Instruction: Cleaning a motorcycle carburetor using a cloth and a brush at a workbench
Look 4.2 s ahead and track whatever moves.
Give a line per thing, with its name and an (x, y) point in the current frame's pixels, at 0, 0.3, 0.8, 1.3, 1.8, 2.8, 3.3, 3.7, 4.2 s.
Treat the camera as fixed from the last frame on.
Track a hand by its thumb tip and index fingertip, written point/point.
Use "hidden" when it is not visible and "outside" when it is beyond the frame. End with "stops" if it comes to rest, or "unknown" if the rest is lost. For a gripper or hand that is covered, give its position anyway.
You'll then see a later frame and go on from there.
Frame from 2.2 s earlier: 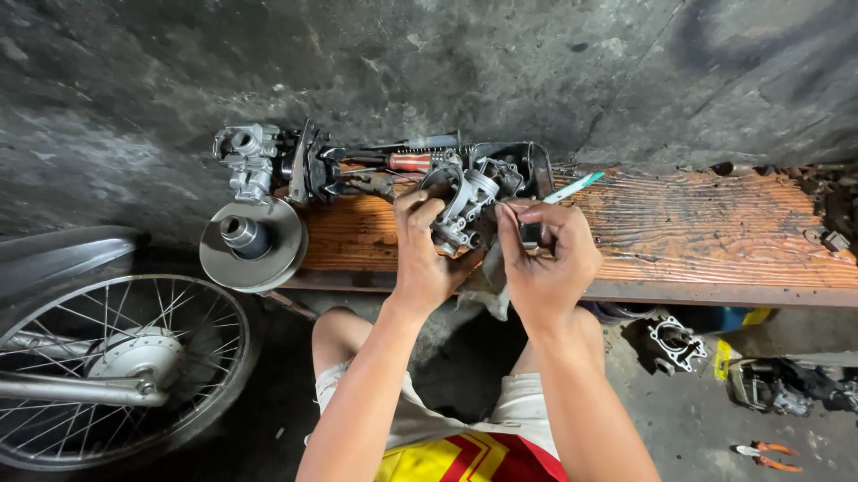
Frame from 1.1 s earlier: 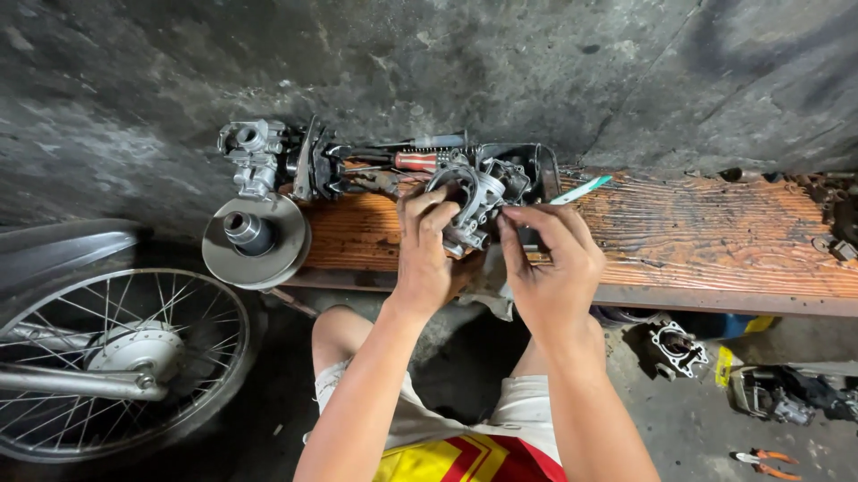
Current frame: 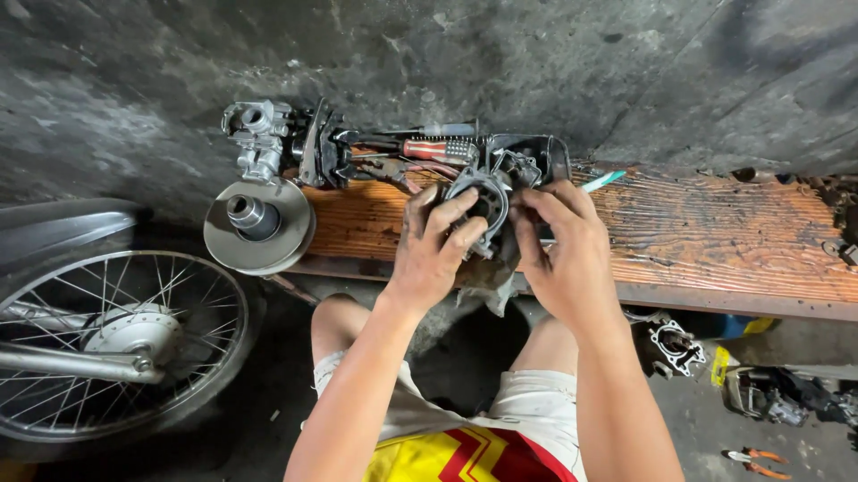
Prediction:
silver carburetor body: (477, 209) (475, 207) (486, 210) (461, 229) (430, 226) (412, 222) (407, 221) (418, 222) (418, 225)
dirty gray cloth: (493, 278) (515, 263) (489, 280) (492, 279) (479, 254) (439, 278) (416, 273) (440, 290) (453, 284)
left hand: (474, 231)/(483, 224) (477, 240)/(474, 221) (491, 239)/(506, 233) (476, 270)/(460, 174) (454, 249)/(408, 183) (433, 246)/(381, 186) (419, 241)/(382, 185) (436, 248)/(393, 185) (441, 246)/(394, 186)
right hand: (522, 208)/(518, 199) (550, 216)/(540, 212) (526, 216)/(529, 195) (498, 229)/(497, 218) (484, 208)/(497, 197) (440, 257)/(437, 253) (412, 228)/(409, 221) (449, 247)/(431, 237) (447, 230)/(442, 224)

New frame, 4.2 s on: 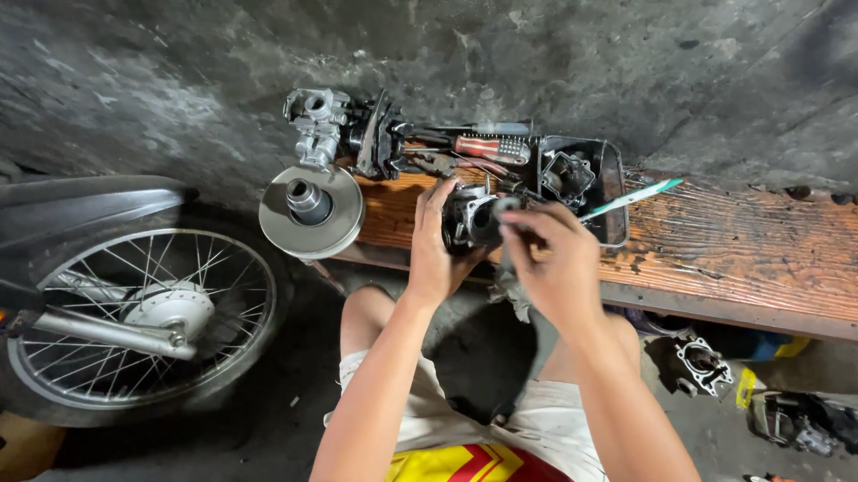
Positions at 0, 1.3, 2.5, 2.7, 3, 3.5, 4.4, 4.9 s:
dirty gray cloth: (508, 278) (491, 250) (492, 285) (488, 279) (491, 264) (490, 247) (489, 281) (513, 261)
left hand: (493, 242)/(455, 179) (480, 252)/(453, 178) (472, 250)/(461, 185) (469, 245)/(455, 178) (474, 249)/(459, 185) (481, 251)/(456, 183) (488, 244)/(460, 185) (485, 230)/(476, 189)
right hand: (506, 224)/(502, 218) (496, 222)/(497, 217) (488, 251)/(483, 227) (481, 248)/(479, 225) (486, 253)/(486, 240) (481, 214)/(487, 202) (500, 242)/(496, 232) (531, 234)/(527, 204)

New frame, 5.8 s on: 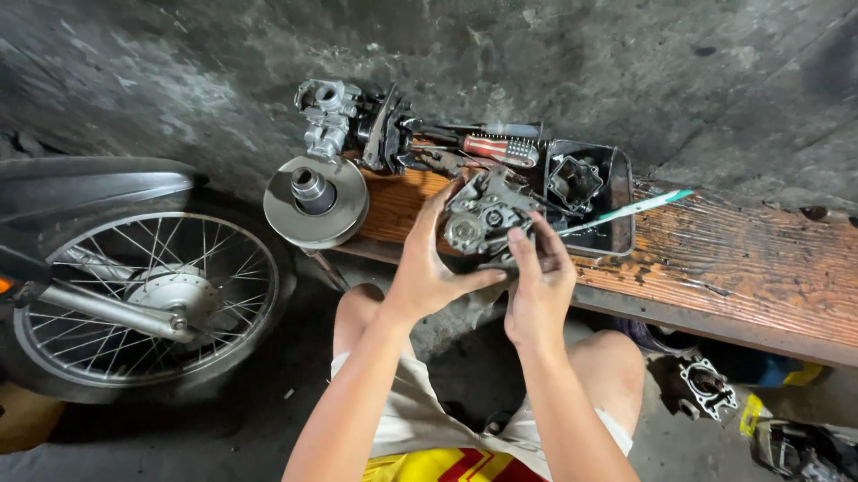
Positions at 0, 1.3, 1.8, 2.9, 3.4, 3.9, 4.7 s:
silver carburetor body: (485, 217) (467, 220) stops
dirty gray cloth: (499, 284) (485, 268) (499, 268) (467, 259) (486, 263) (456, 270) (458, 273)
left hand: (505, 277)/(460, 179) (486, 246)/(458, 192) (486, 244)/(451, 196) (471, 241)/(451, 200) (484, 255)/(453, 199) (470, 238)/(456, 207) (471, 243)/(451, 212)
right hand: (515, 233)/(533, 213) (479, 223)/(470, 209) (514, 232)/(503, 222) (465, 267)/(459, 264) (493, 232)/(495, 226) (460, 221)/(464, 221) (456, 239)/(449, 234)

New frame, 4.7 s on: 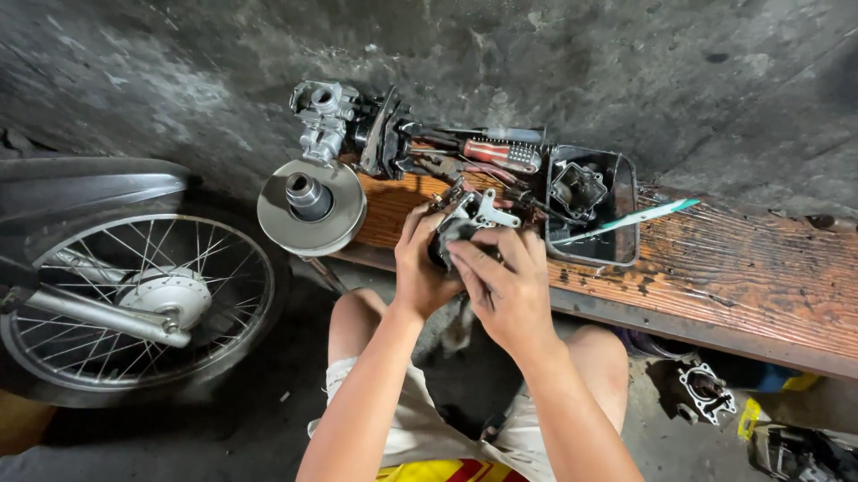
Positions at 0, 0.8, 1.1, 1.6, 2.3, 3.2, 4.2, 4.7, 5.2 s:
dirty gray cloth: (460, 288) (496, 295) (486, 280) (488, 288) (494, 283) (497, 291) (487, 291) (488, 290) (489, 267)
left hand: (472, 252)/(453, 221) (488, 266)/(452, 216) (485, 265)/(452, 217) (483, 266)/(454, 214) (485, 260)/(454, 216) (489, 267)/(454, 215) (485, 262)/(460, 219) (484, 265)/(462, 217) (476, 267)/(461, 219)
right hand: (458, 252)/(451, 246) (521, 252)/(520, 243) (491, 243)/(487, 233) (503, 235)/(504, 238) (493, 252)/(487, 247) (491, 251)/(491, 246) (489, 205)/(489, 209) (480, 222)/(478, 220) (510, 224)/(506, 225)

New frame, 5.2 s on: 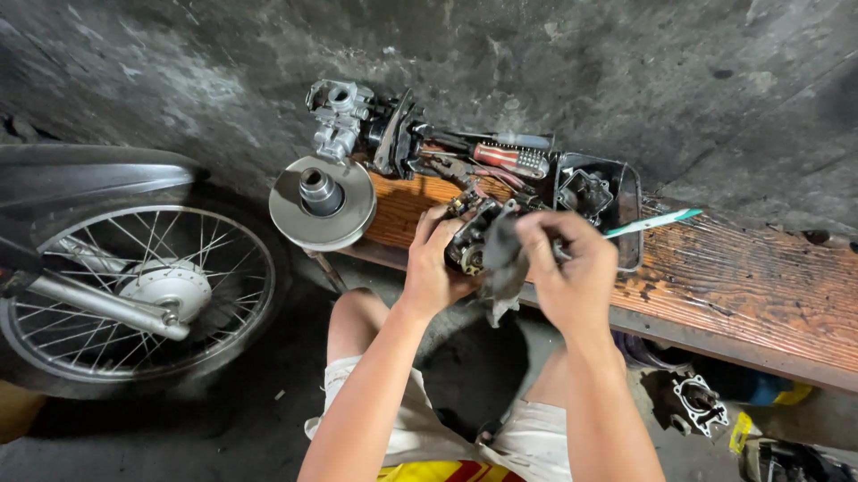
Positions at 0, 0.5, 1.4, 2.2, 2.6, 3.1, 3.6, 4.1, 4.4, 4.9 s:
silver carburetor body: (473, 233) (473, 238) (464, 252) (479, 257) (479, 252) (478, 249) (477, 252) (481, 249) (474, 240) (486, 255)
dirty gray cloth: (501, 265) (494, 281) (532, 269) (524, 307) (520, 288) (551, 298) (540, 286) (519, 296) (519, 310) (553, 316)
left hand: (485, 266)/(474, 217) (486, 268)/(469, 219) (476, 272)/(461, 228) (495, 277)/(490, 238) (485, 260)/(480, 226) (458, 257)/(465, 230) (473, 257)/(468, 222) (478, 251)/(466, 220) (462, 239)/(468, 223) (460, 243)/(466, 238)
right hand: (523, 224)/(520, 224) (488, 226)/(479, 226) (545, 248)/(557, 235) (529, 270)/(515, 250) (541, 274)/(525, 275) (564, 252)/(553, 243) (528, 271)/(538, 262) (536, 267)/(526, 252) (526, 282)/(524, 272) (551, 273)/(532, 262)

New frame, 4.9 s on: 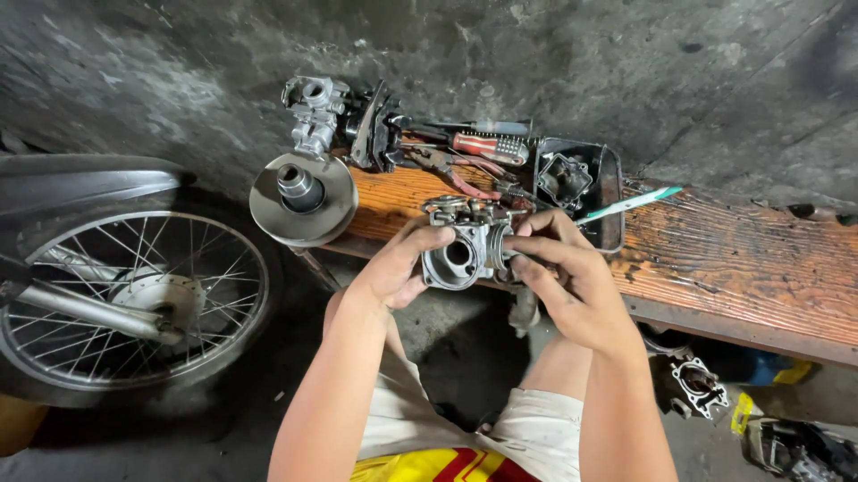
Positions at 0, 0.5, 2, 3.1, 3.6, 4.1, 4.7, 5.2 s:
silver carburetor body: (464, 244) (458, 245) (475, 244) (484, 253) (480, 249) (467, 246) (473, 251) (466, 243)
dirty gray cloth: (524, 297) (503, 292) (512, 291) (501, 299) (535, 308) (509, 246) (482, 307) (543, 261)
left hand: (437, 232)/(444, 227) (437, 235)/(441, 230) (490, 235)/(487, 215) (513, 254)/(497, 228) (503, 247)/(491, 219) (494, 239)/(472, 215) (489, 256)/(477, 231) (449, 230)/(451, 224)
right hand: (520, 255)/(501, 245) (505, 274)/(518, 264) (521, 248)/(526, 240) (511, 277)/(526, 273) (532, 256)/(543, 245) (508, 279)/(490, 250) (521, 281)/(502, 267) (520, 273)/(527, 221)

